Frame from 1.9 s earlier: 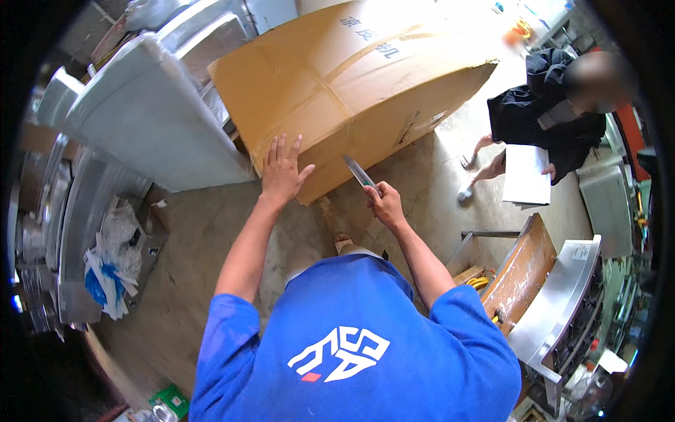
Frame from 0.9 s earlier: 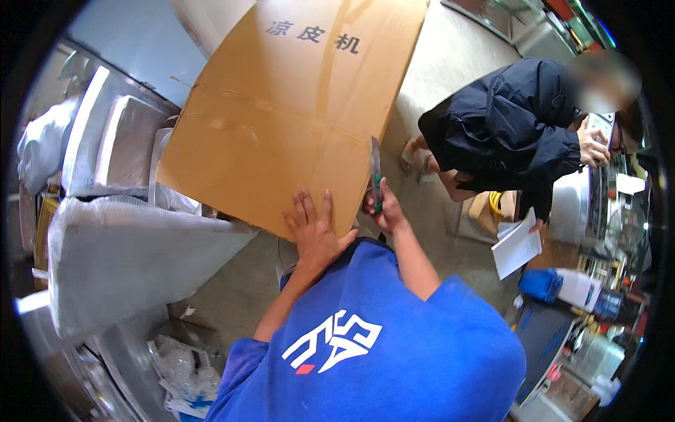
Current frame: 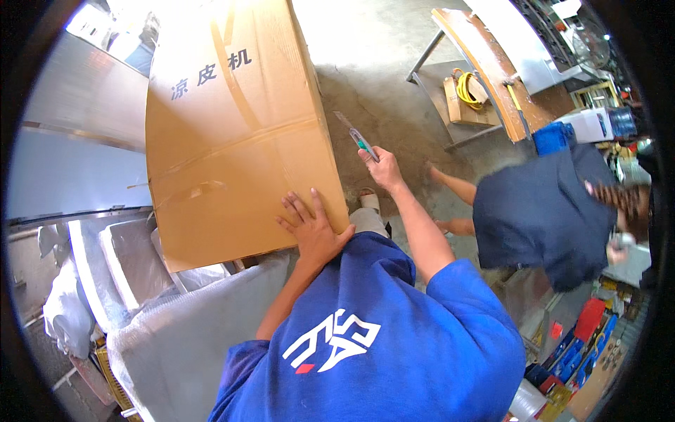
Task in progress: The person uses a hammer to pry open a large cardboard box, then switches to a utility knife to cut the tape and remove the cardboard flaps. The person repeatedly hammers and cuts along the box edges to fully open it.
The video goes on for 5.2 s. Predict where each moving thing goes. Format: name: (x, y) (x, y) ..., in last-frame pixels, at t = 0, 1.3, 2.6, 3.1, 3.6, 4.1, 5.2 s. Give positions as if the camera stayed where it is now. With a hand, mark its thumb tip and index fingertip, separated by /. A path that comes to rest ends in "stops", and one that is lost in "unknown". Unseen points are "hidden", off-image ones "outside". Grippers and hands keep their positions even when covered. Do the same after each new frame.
green-handled utility knife: (361, 141) (349, 115) (311, 92) (308, 66) (310, 49) (307, 47) (301, 40)
cardboard panel with handling symbols: hidden (316, 100) (318, 107) (324, 105) (325, 101) (325, 114) (323, 102)
left hand: (351, 228)/(311, 192) (351, 178)/(329, 187) (348, 182)/(323, 192) (355, 192)/(329, 207) (367, 198)/(339, 216) (361, 196)/(335, 216) (337, 120)/(336, 124)
right hand: (359, 151)/(365, 160) (364, 112)/(352, 106) (320, 86)/(308, 80) (314, 63)/(311, 58) (317, 49)/(312, 44) (314, 43)/(306, 41) (309, 37)/(297, 33)

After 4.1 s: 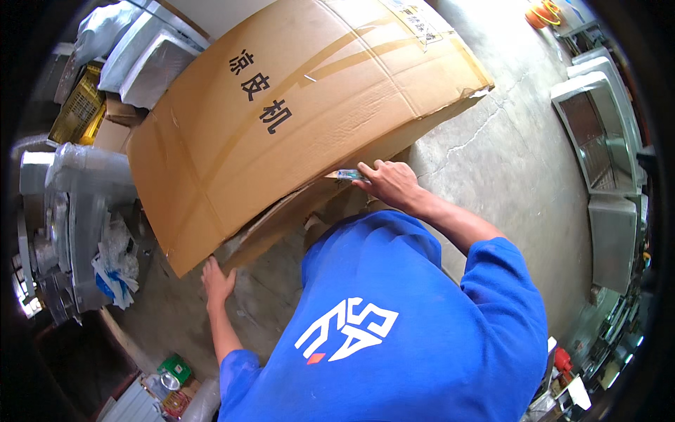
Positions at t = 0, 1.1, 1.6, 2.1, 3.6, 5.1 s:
green-handled utility knife: (351, 175) (357, 165) (393, 145) (455, 135) (399, 138) (496, 96)
cardboard panel with handling symbols: (311, 206) (314, 207) (325, 207) (342, 181) (353, 206) (383, 197)
left hand: (229, 268)/(206, 253) (269, 237)/(262, 238) (270, 244)/(264, 245) (305, 209)/(286, 205) (320, 218)/(311, 194) (358, 223)/(354, 223)
right hand: (357, 183)/(366, 169) (363, 174)/(371, 156) (401, 152)/(411, 139) (461, 148)/(464, 138) (412, 144)/(423, 137) (500, 103)/(503, 96)

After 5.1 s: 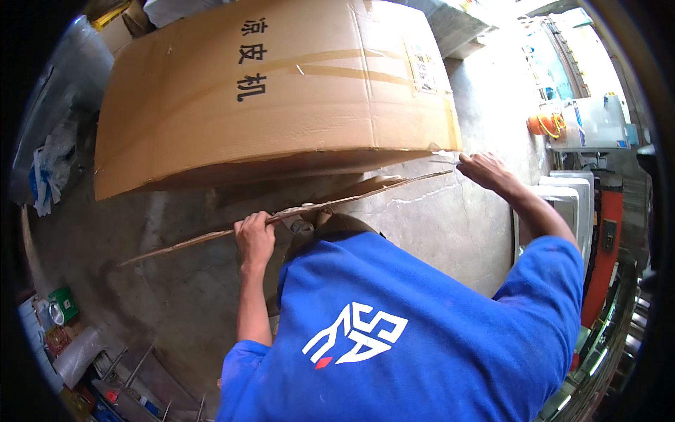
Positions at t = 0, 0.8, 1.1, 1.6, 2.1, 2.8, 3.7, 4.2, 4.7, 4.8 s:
green-handled utility knife: (457, 161) (472, 185) (453, 196) (454, 187) (450, 139) (453, 138) (249, 105) (142, 139) (96, 139) (96, 137)
cardboard panel with handling symbols: (306, 209) (346, 235) (334, 237) (225, 151) (62, 285) (81, 296) (84, 303) (66, 264) (75, 222) (77, 219)
left hand: (273, 223)/(269, 222) (307, 297)/(311, 285) (307, 318)/(303, 312) (218, 398)/(205, 394) outside (133, 420)/outside (97, 383)/(99, 389) (62, 328)/(63, 333) (44, 256)/(43, 259) (45, 240)/(44, 243)
right hand: (457, 168)/(464, 164) (471, 181)/(468, 184) (452, 193)/(450, 190) (453, 176)/(451, 176) (450, 122)/(446, 131) (445, 128)/(446, 135) (240, 127)/(252, 96) (131, 154)/(145, 124) (87, 147)/(102, 129) (87, 146)/(102, 130)

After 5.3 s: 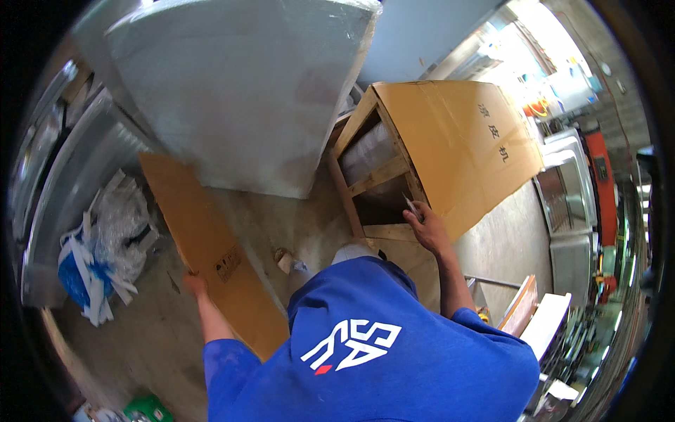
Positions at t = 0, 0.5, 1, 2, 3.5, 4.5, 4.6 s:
green-handled utility knife: (412, 208) (396, 247) (424, 306) (498, 325) (517, 322) stops
cardboard panel with handling symbols: (211, 256) (201, 253) (219, 278) stops
left hand: (195, 270)/(194, 271) (247, 242)/(234, 232) (438, 205)/(433, 178) (440, 211)/(451, 185) (501, 234)/(502, 229) (522, 296)/(522, 294) (522, 295)/(522, 293)
right hand: (407, 212)/(414, 205) (392, 247)/(396, 249) (414, 297)/(409, 300) (490, 321)/(484, 323) (503, 302)/(506, 304) (471, 355)/(471, 360) (471, 355)/(471, 360)

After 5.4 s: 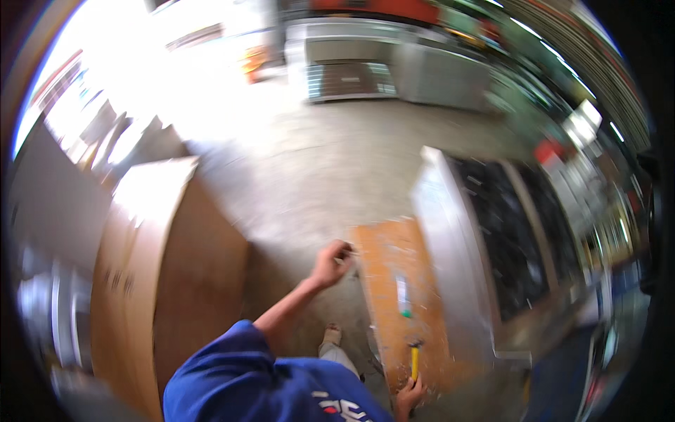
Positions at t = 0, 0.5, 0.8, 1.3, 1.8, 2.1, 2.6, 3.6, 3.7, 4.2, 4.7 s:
yellow-handled hammer: (415, 365) (358, 320) (224, 347) (127, 373) (134, 367) (139, 370) (148, 372) (133, 379) stops
small metal nail: hidden hidden hidden hidden (127, 402) (120, 390) stops
left hand: (348, 257)/(350, 251) (182, 391)/(177, 390) (166, 418)/(163, 419) outside/(152, 421) (131, 398)/(130, 394) (124, 382)/(123, 379) (129, 383)/(125, 381) (131, 382)/(123, 383) (130, 382)/(122, 383) (130, 382)/(120, 382) (132, 386)/(120, 390)
right hand: (410, 378)/(417, 376) (363, 336)/(361, 341) (233, 359)/(244, 366) (133, 379)/(137, 373) (140, 378)/(144, 376) (145, 382)/(153, 386) (151, 383)/(161, 385) (139, 386)/(139, 379) (138, 387)/(138, 380) (142, 389)/(144, 382) (141, 385)/(143, 378)

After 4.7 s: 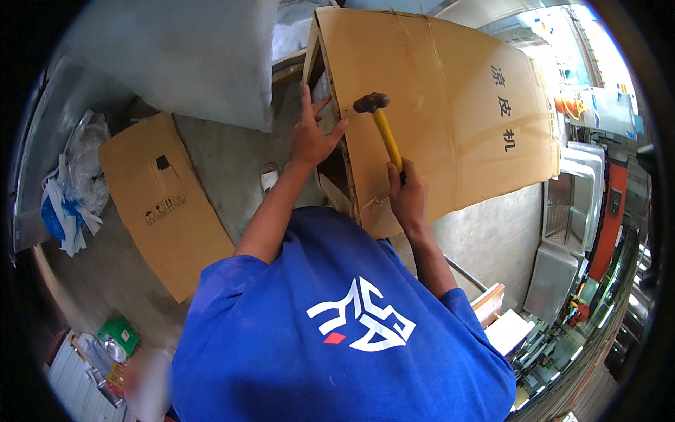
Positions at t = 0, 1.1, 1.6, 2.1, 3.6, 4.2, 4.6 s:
yellow-handled hammer: (387, 139) (397, 131) (380, 145) (392, 153) (398, 150) (372, 157) (391, 152)
left hand: (345, 122)/(303, 85) (348, 121)/(305, 90) (350, 120)/(311, 91) (365, 132)/(335, 97) (372, 138)/(348, 103) stops
right hand: (390, 166)/(398, 162) (396, 163)/(403, 160) (379, 170)/(387, 167) (384, 179)/(396, 164) (381, 180)/(407, 159) (363, 182)/(387, 161) (377, 176)/(400, 156)

